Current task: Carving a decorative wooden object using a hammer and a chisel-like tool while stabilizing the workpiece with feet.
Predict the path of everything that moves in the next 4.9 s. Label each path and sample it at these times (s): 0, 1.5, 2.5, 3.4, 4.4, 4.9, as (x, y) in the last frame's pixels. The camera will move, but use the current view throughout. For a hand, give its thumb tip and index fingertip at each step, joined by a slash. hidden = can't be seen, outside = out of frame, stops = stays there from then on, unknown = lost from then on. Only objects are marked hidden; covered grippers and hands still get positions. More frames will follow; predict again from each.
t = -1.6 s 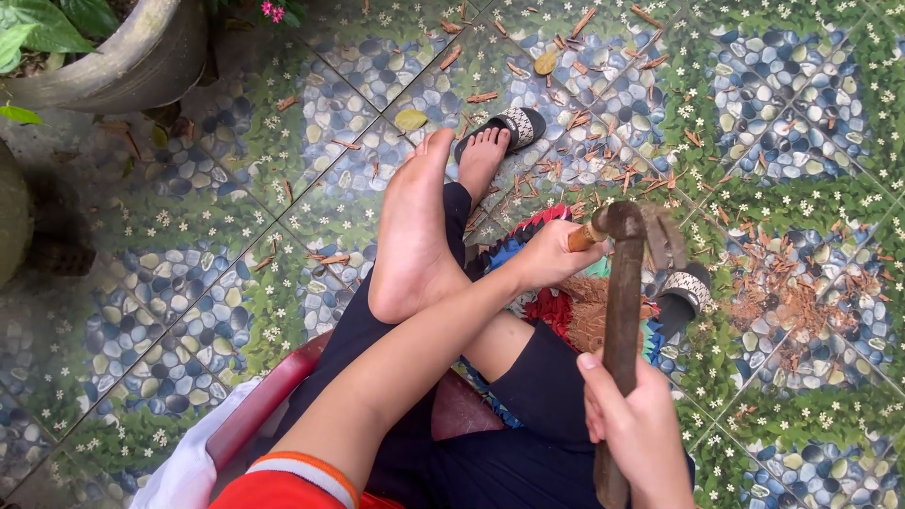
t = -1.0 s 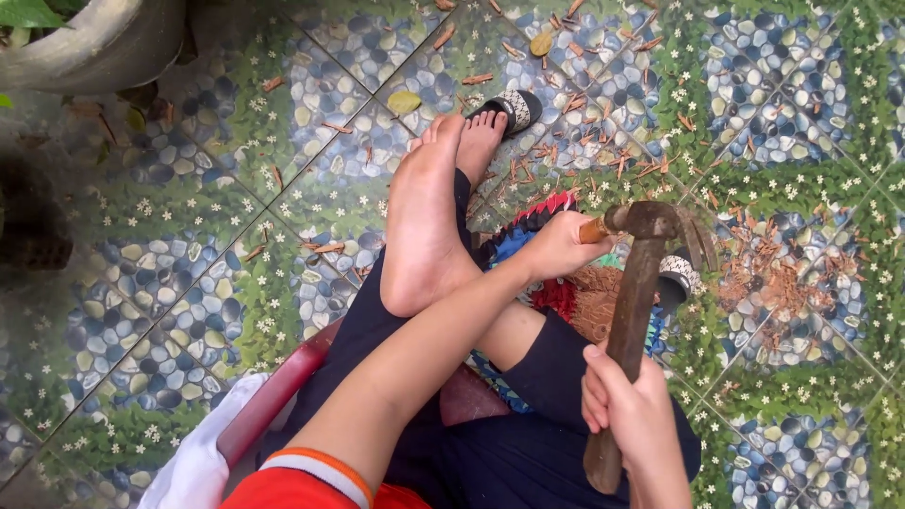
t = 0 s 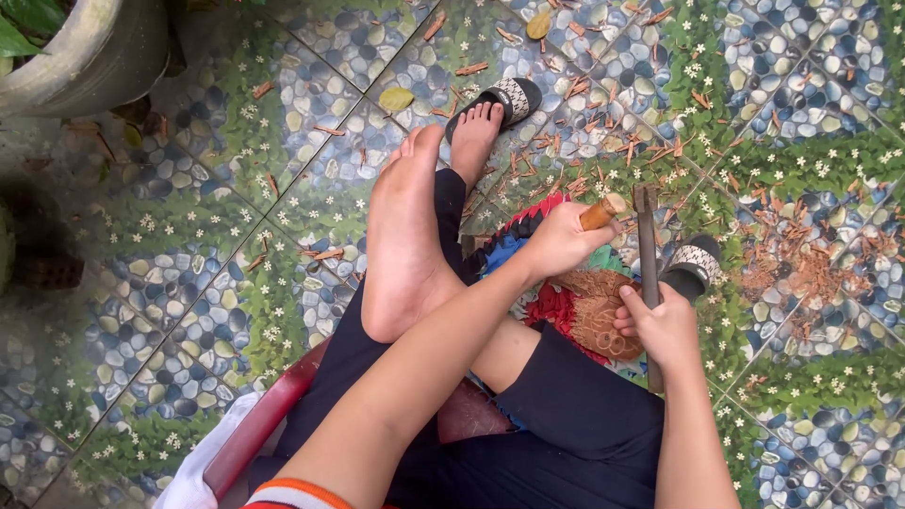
chisel with wooden handle: (593, 216) (514, 255) (524, 266) (583, 277) (584, 224) (563, 216)
carved wooden piece: (597, 301) (599, 300) (600, 302) (574, 277) (595, 300) (598, 312)
left hand: (609, 232)/(593, 246) (526, 270)/(518, 265) (545, 294)/(536, 270) (596, 308)/(588, 311) (622, 217)/(590, 252) (596, 205)/(576, 242)
right hand: (622, 289)/(626, 306) (629, 279)/(633, 297) (633, 282)/(631, 300) (628, 280)/(642, 292) (629, 279)/(628, 297) (642, 278)/(640, 293)

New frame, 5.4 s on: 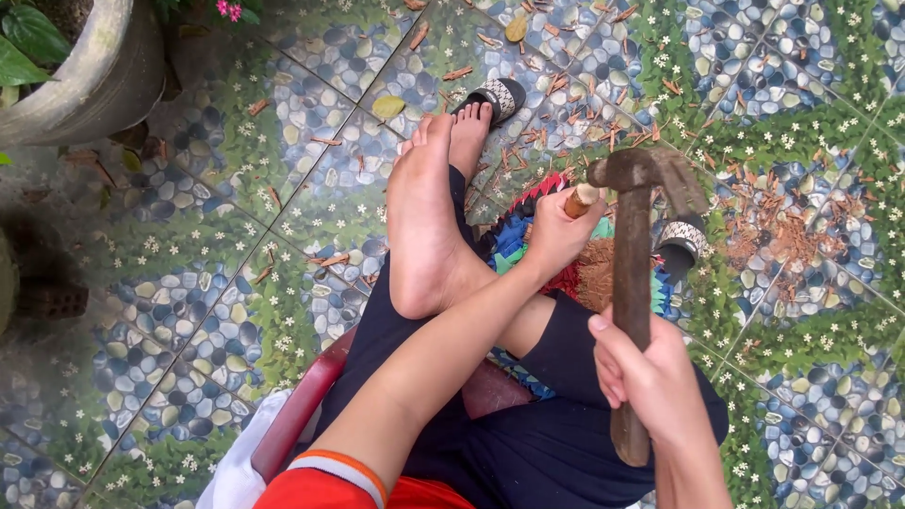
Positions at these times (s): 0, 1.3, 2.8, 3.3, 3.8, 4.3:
claw hammer with wooden handle: (631, 269) (673, 285) (779, 337) (674, 321) (637, 319) (713, 328)
chisel with wooden handle: (575, 205) (569, 198) (603, 223) (595, 226) (601, 224) (602, 237)
left hand: (605, 197)/(575, 221) (603, 204)/(590, 222) (637, 231)/(596, 239) (635, 235)/(590, 244) (627, 239)/(594, 243) (627, 250)/(591, 249)
right hand: (591, 319)/(615, 355) (622, 318)/(631, 357) (650, 379)/(655, 397) (613, 369)/(619, 390) (589, 363)/(598, 379) (640, 374)/(645, 393)

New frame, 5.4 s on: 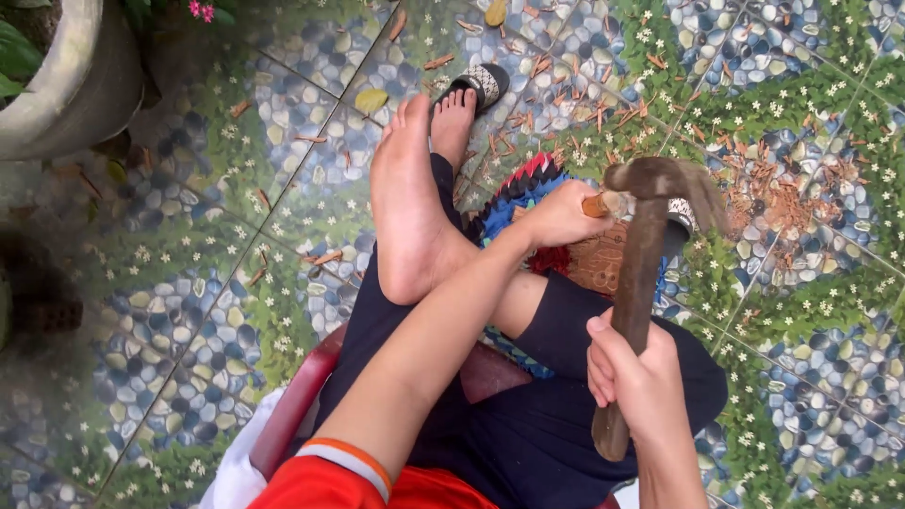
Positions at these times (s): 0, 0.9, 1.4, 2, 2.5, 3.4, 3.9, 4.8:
claw hammer with wooden handle: (638, 273) (669, 271) (660, 270) (662, 257) (669, 273) (643, 279) (645, 288) (653, 287)
chisel with wooden handle: (594, 206) (585, 193) (515, 144) (579, 148) (566, 173) (576, 199) (574, 195) (536, 167)
left hand: (608, 220)/(583, 217) (611, 204)/(576, 207) (538, 136)/(536, 170) (611, 152)/(577, 177) (588, 178)/(556, 194) (593, 207)/(562, 215) (589, 204)/(562, 212) (563, 171)/(540, 188)
right hand: (587, 315)/(605, 347) (600, 322)/(608, 343) (595, 316)/(605, 340) (597, 309)/(602, 335) (603, 319)/(609, 349) (582, 329)/(589, 351) (572, 332)/(577, 354) (584, 331)/(590, 357)

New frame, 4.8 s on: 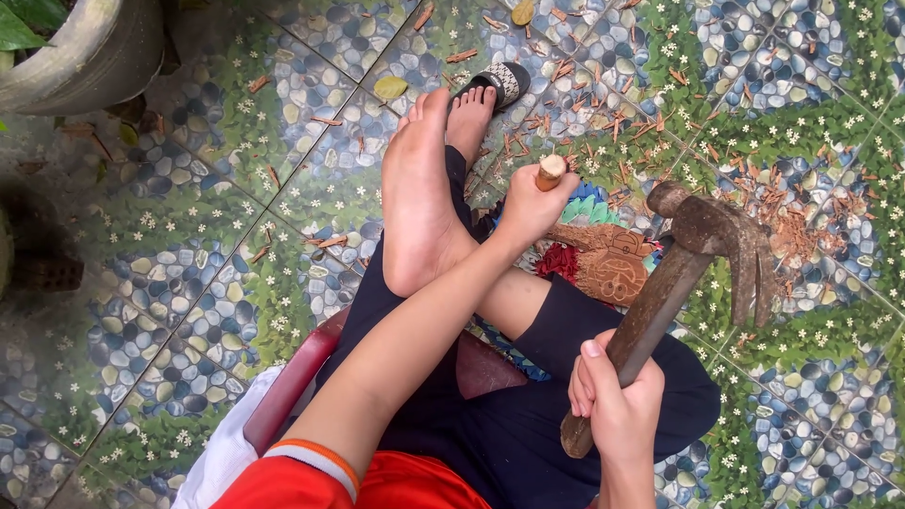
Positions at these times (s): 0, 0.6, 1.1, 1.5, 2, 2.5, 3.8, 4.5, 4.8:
claw hammer with wooden handle: (658, 301) (656, 303) (599, 284) (706, 310) (691, 317) (667, 304) (596, 298) (692, 252) (653, 191)
chisel with wooden handle: (547, 177) (576, 205) (577, 208) (571, 198) (580, 204) (573, 210) (572, 210) (553, 174) (548, 192)
left hand: (574, 182)/(550, 197) (596, 210)/(562, 217) (597, 219)/(566, 227) (589, 210)/(559, 215) (598, 217)/(565, 222) (594, 223)/(560, 222) (594, 226)/(564, 224) (586, 177)/(565, 202) (572, 195)/(567, 194)
right hand: (587, 341)/(591, 367) (584, 343)/(589, 368) (557, 326)/(569, 352) (611, 351)/(606, 371) (597, 358)/(595, 376) (592, 340)/(597, 363) (557, 339)/(565, 358) (631, 279)/(627, 299) (610, 217)/(630, 235)

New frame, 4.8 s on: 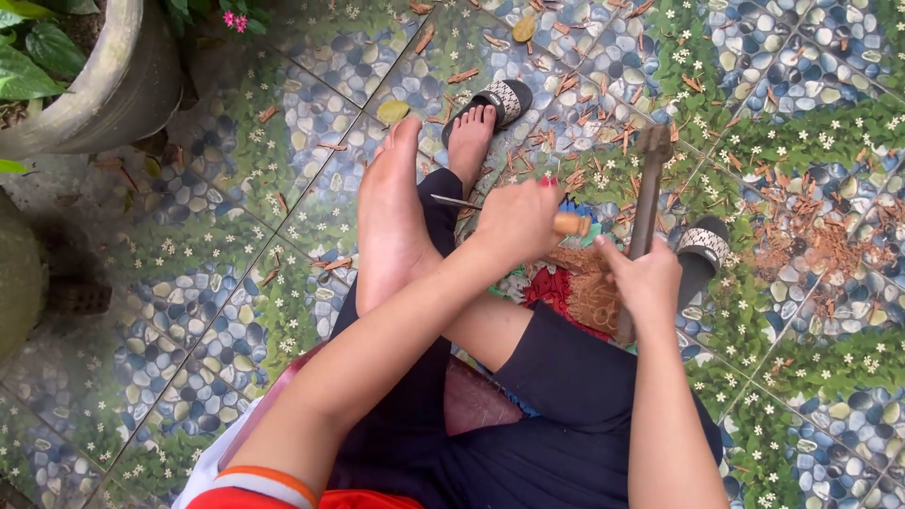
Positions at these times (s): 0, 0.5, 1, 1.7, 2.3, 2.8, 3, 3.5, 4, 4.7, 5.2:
chisel with wooden handle: (530, 216) (511, 235) (505, 239) (511, 222) (511, 227) (509, 229) (531, 168) (549, 244) (553, 261) (542, 245) (522, 220)
left hand: (555, 219)/(550, 218) (546, 262)/(522, 236) (521, 258)/(527, 246) (531, 240)/(535, 226) (545, 256)/(527, 228) (522, 238)/(518, 230) (553, 184)/(547, 155) (554, 258)/(574, 238) (563, 252)/(570, 250) (547, 254)/(562, 241) (544, 234)/(544, 224)
right hand: (599, 240)/(622, 259) (602, 247)/(638, 258) (606, 248)/(643, 259) (600, 247)/(640, 259) (606, 247)/(641, 260) (602, 247)/(640, 261) (602, 246)/(641, 262) (606, 246)/(643, 260) (603, 246)/(642, 261) (610, 243)/(638, 261) (612, 249)/(629, 265)

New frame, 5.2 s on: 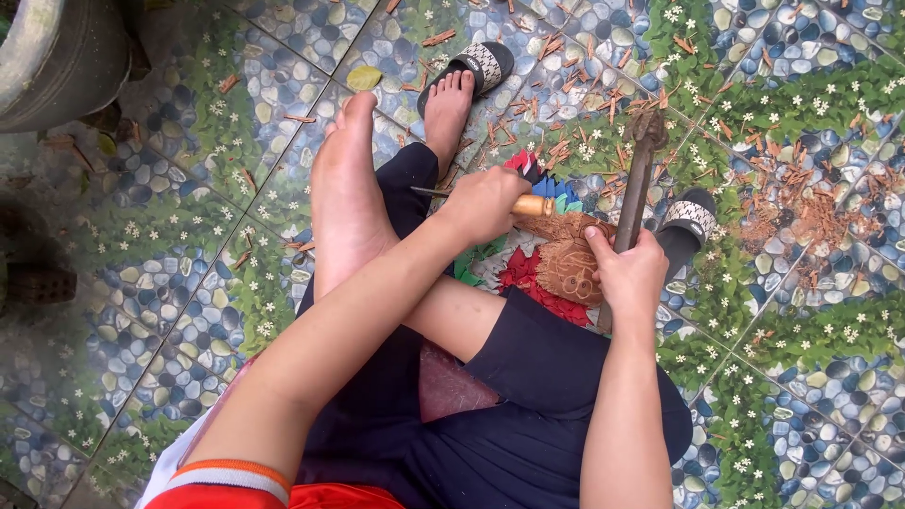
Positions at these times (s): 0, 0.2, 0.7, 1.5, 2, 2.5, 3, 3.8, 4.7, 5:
claw hammer with wooden handle: (633, 198) (623, 199) (626, 198) (627, 201) (629, 196) (630, 196) (625, 196) (628, 197) (598, 319) (577, 313)
chisel with wooden handle: (498, 201) (490, 176) (491, 213) (498, 229) (511, 124) (512, 206) (516, 221) (551, 191) (560, 219) (556, 198)
carved wooden piece: (570, 252) (565, 252) (565, 253) (566, 250) (565, 246) (567, 251) (564, 253) (565, 261) (548, 270) (548, 270)
left hand: (520, 215)/(521, 205) (511, 183)/(516, 178) (497, 213)/(506, 194) (507, 224)/(506, 221) (501, 130)/(555, 63) (522, 238)/(528, 208) (535, 249)/(534, 207) (590, 186)/(559, 215) (587, 223)/(549, 234) (582, 212)/(554, 222)
right hand: (591, 231)/(610, 247) (587, 235)/(608, 250) (589, 233)/(609, 248) (590, 230)/(612, 245) (588, 228)/(613, 248) (589, 231)/(613, 247) (585, 229)/(609, 244) (587, 228)/(613, 244) (543, 366)/(552, 396) (538, 353)/(551, 386)

